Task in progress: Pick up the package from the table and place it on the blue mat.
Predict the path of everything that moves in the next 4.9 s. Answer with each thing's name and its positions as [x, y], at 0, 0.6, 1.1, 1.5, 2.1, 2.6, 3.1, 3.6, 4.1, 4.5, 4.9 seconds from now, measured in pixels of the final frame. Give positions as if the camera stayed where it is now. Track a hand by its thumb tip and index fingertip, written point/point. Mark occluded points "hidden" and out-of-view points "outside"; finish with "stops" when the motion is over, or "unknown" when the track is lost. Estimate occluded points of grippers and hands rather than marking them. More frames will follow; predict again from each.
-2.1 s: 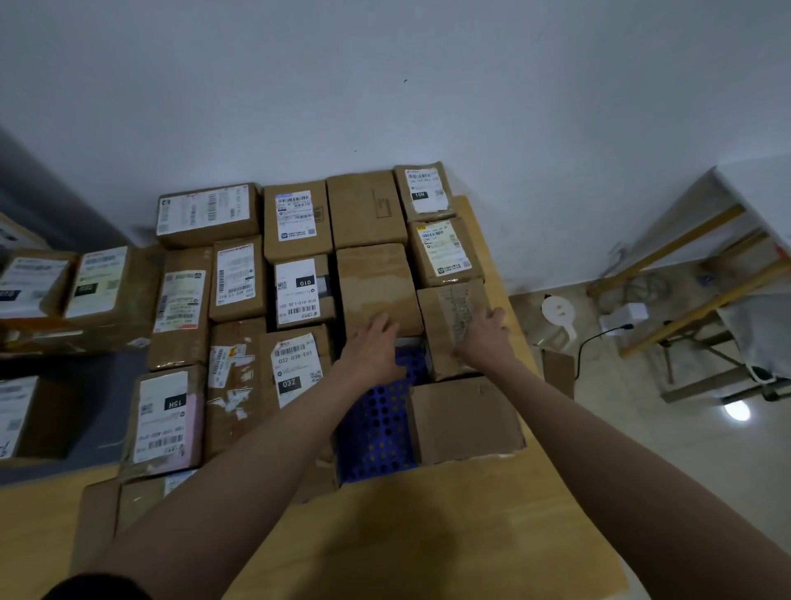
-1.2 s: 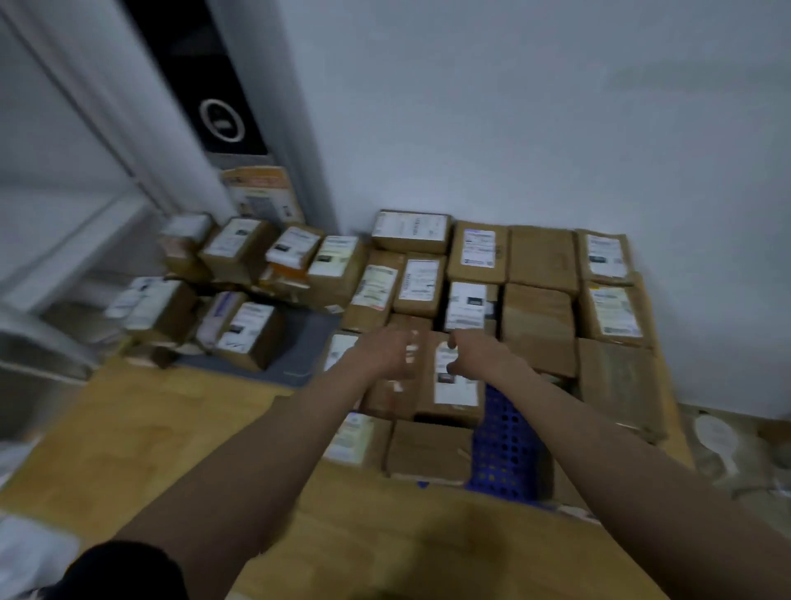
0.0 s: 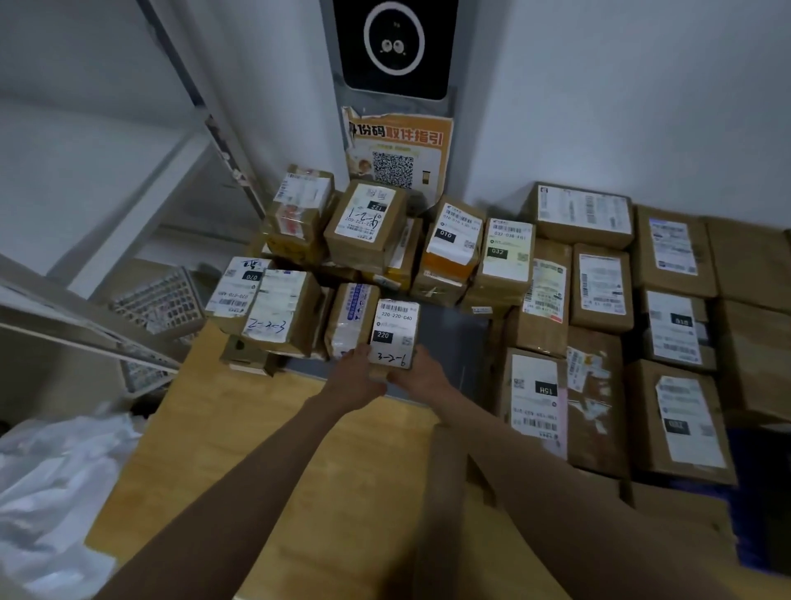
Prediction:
small cardboard box with white 220 label: [394, 335] [416, 335] [435, 342] [440, 332] [602, 397] outside outside outside [781, 456] outside outside
narrow cardboard box with purple-printed tape: [352, 318] [355, 313] [362, 320] [371, 326] [484, 366] [675, 414] [785, 417] [746, 378] [731, 366] [762, 382] outside
left hand: [384, 385]/[372, 349] [369, 346]/[344, 308] [380, 361]/[352, 313] [394, 381]/[358, 323] [538, 452]/[486, 380] [750, 534]/[704, 426] outside outside/[780, 374] outside/[762, 351] outside outside
right hand: [384, 376]/[398, 353] [392, 371]/[440, 336] [410, 378]/[455, 348] [422, 386]/[467, 342] [597, 477]/[641, 409] outside outside outside outside outside outside

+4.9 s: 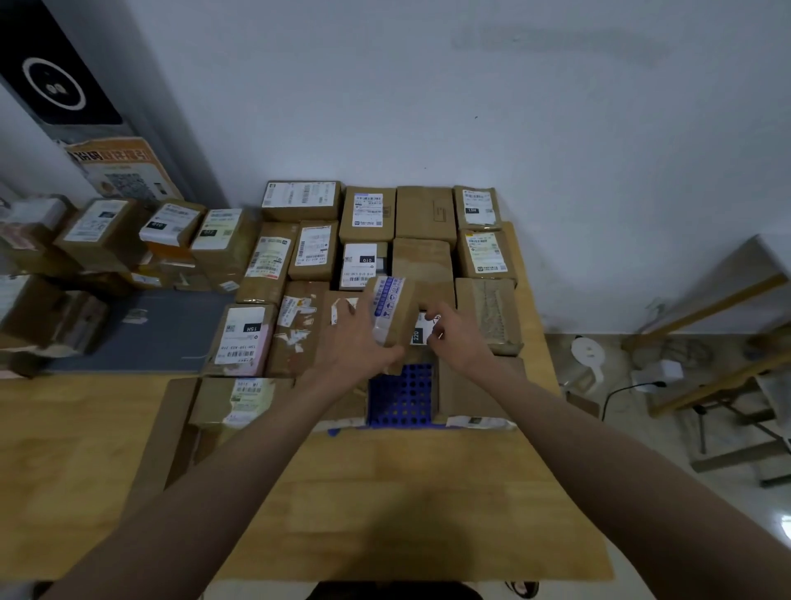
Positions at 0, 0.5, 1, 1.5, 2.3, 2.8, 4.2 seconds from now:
narrow cardboard box with purple-printed tape: [391, 313] [415, 368] [419, 379] [417, 375] [405, 380] [407, 385] [406, 387]
left hand: [404, 350]/[373, 289] [436, 410]/[403, 348] [445, 416]/[410, 366] [445, 414]/[407, 363] [412, 407]/[397, 365] [398, 413]/[400, 365] [261, 379]/[260, 349]
right hand: [432, 335]/[429, 317] [455, 368]/[449, 363] [466, 388]/[461, 385] [465, 387]/[456, 379] [451, 384]/[444, 381] [454, 393]/[443, 378] [339, 354]/[328, 332]

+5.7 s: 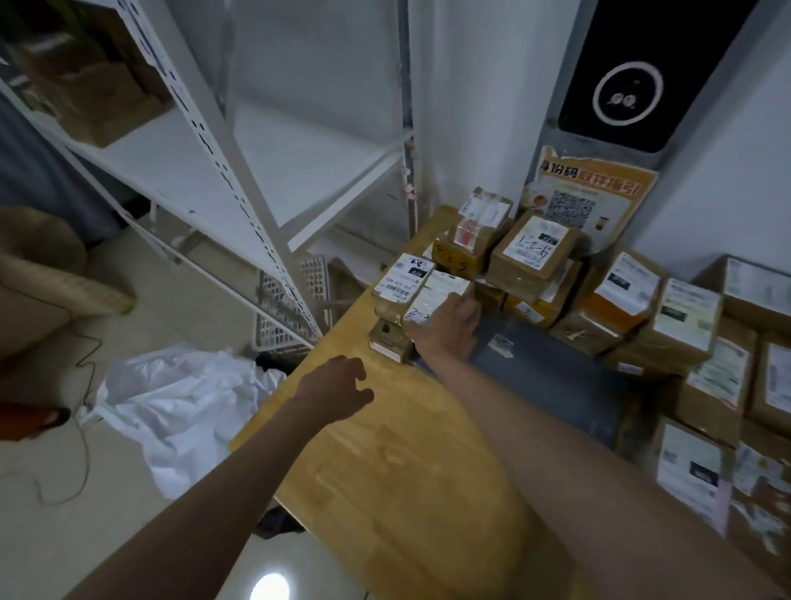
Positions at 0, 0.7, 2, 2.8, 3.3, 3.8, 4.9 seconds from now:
cardboard box with pale label marked 2-2-3: [439, 301] [470, 300] [599, 466] outside outside outside outside
small cardboard box with white 070 label: [402, 285] [405, 283] [491, 374] outside outside outside outside
left hand: [372, 390]/[363, 375] [416, 315]/[370, 284] [489, 422]/[452, 348] outside outside outside outside
right hand: [404, 320]/[452, 295] [436, 318]/[490, 304] [556, 508]/[653, 472] outside outside outside outside

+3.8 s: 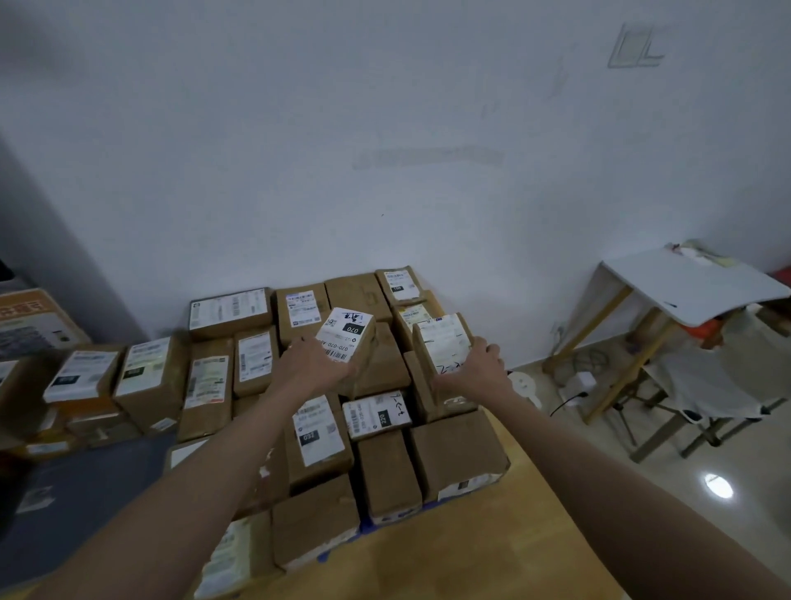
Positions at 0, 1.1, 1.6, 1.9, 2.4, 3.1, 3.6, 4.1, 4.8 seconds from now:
cardboard box with pale label marked 2-2-3: [444, 349] [402, 269] [397, 273] [398, 274] [397, 274] [400, 263] stops
small cardboard box with white 070 label: [345, 339] [356, 269] [358, 267] [364, 265] [362, 269] stops
left hand: [360, 369]/[319, 353] [372, 280]/[331, 273] [377, 280]/[336, 268] [390, 273]/[345, 266] [391, 270]/[343, 271] [384, 283]/[342, 265] [300, 349]/[260, 330] [36, 579]/[6, 573] outside
right hand: [431, 378]/[472, 342] [399, 272]/[425, 255] [391, 274]/[417, 258] [392, 274]/[418, 258] [390, 272]/[418, 256] [403, 268]/[413, 251] [360, 310]/[360, 295] [192, 480]/[203, 448] outside

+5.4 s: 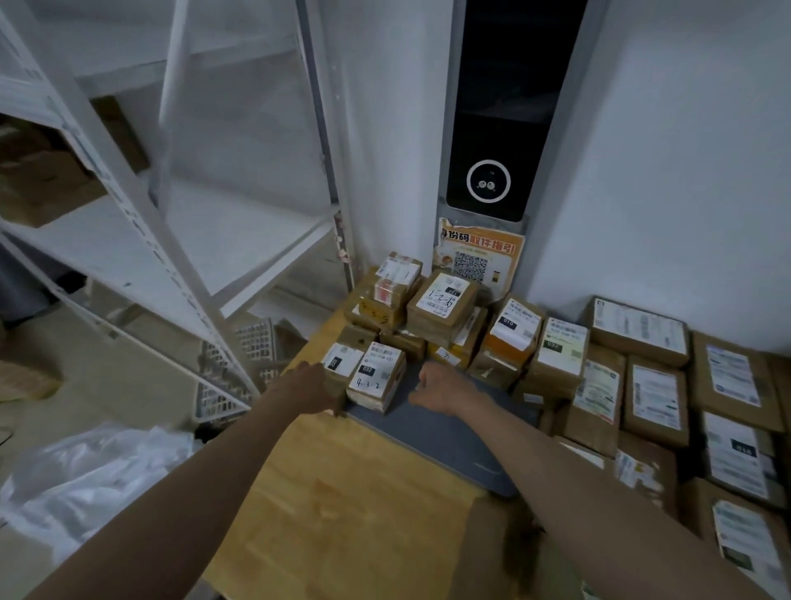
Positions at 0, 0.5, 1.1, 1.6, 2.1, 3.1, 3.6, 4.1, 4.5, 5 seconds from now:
white-taped cardboard box with 032 label: [377, 375] [375, 371] [386, 370] [385, 379] [405, 388] outside outside outside outside outside
long olive-brown box with 020 label and triangle mark: [342, 364] [340, 360] [346, 362] [340, 367] [354, 370] [617, 511] [790, 509] [756, 440] [716, 364] [681, 342]
left hand: [337, 400]/[319, 377] [334, 380]/[310, 358] [357, 374]/[317, 367] [341, 400]/[310, 373] [348, 410]/[317, 368] outside/[558, 510] outside/[733, 488] outside/[719, 422] outside/[689, 364] [729, 392]/[663, 339]
right hand: [411, 396]/[425, 390] [360, 376]/[389, 358] [349, 371]/[403, 352] [352, 385]/[407, 366] [372, 407]/[421, 385] outside outside outside outside outside

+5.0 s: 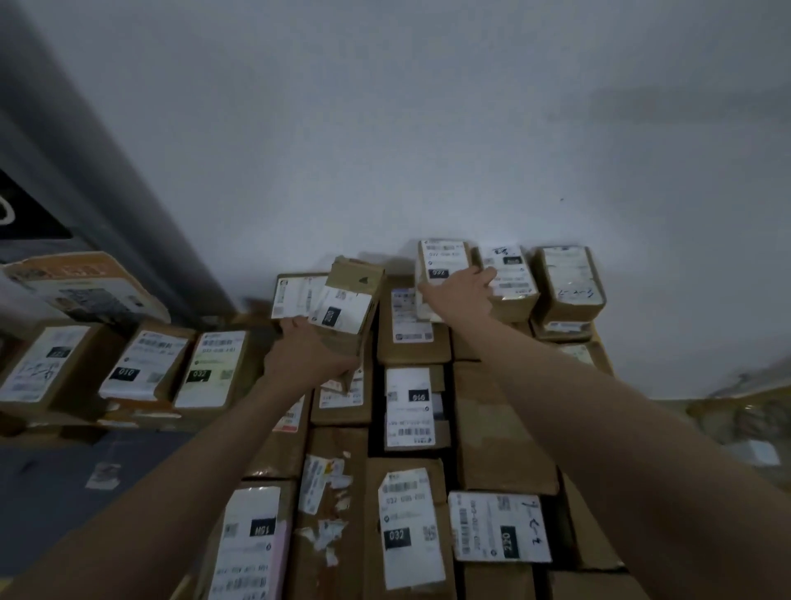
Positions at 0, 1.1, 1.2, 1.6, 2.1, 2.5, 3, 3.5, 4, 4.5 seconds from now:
white-taped cardboard box with 032 label: [444, 271] [443, 284] [444, 282] [453, 279] stops
long olive-brown box with 020 label and triangle mark: [342, 308] [316, 323] [320, 320] [337, 320] [341, 323] [369, 342] [529, 409] [600, 389] [595, 372] [599, 378]
left hand: [362, 362]/[304, 322] [332, 384]/[272, 343] [336, 380]/[276, 338] [354, 372]/[296, 335] [360, 381]/[296, 335] [391, 417]/[316, 360] [592, 514]/[498, 420] [679, 455]/[628, 427] [650, 435]/[594, 401] [573, 423]/[559, 434]
right hand: [417, 283]/[476, 273] [427, 339]/[428, 308] [429, 344]/[426, 306] [436, 336]/[435, 294] [458, 335]/[453, 315] [518, 402]/[511, 367] [648, 490]/[643, 464] [642, 445]/[623, 408] [637, 430]/[630, 377] [689, 414]/[660, 378]

